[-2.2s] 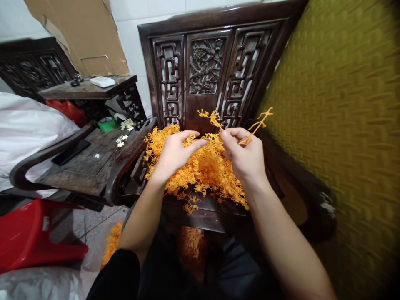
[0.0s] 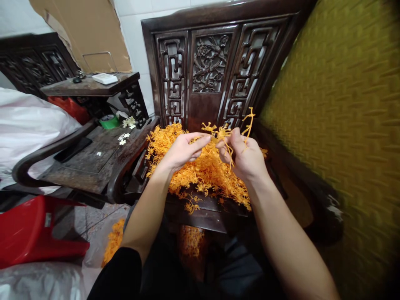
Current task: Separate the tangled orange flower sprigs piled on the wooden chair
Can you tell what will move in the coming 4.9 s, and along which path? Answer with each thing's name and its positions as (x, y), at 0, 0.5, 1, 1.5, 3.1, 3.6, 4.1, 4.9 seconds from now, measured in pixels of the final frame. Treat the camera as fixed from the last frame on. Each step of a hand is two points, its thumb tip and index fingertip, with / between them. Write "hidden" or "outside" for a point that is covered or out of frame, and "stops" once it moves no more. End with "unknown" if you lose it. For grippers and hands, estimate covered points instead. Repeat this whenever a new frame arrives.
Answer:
branched orange flower sprig: (231, 138) (229, 139) (232, 140) (245, 141) hidden hidden hidden hidden
handful of orange florets: hidden (198, 143) (204, 146) (195, 135) (109, 250) (83, 262) hidden hidden
left hand: (212, 137)/(214, 141) (214, 140)/(210, 150) (230, 145)/(215, 156) (206, 135)/(211, 132) (128, 279)/(142, 240) (94, 246)/(98, 242) (108, 235)/(104, 235) (185, 209)/(193, 199)
right hand: (232, 127)/(220, 148) (218, 136)/(224, 152) (227, 136)/(227, 152) (229, 141)/(231, 150) unknown

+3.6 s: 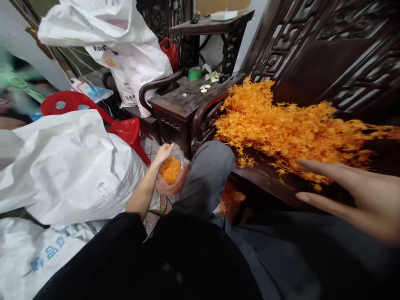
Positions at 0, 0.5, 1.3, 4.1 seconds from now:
small orange flower cluster: (245, 159) (245, 159) (247, 164) (255, 157)
left hand: (177, 142)/(177, 143) (177, 147)/(173, 147) (243, 155)/(254, 152) (261, 147)/(256, 149)

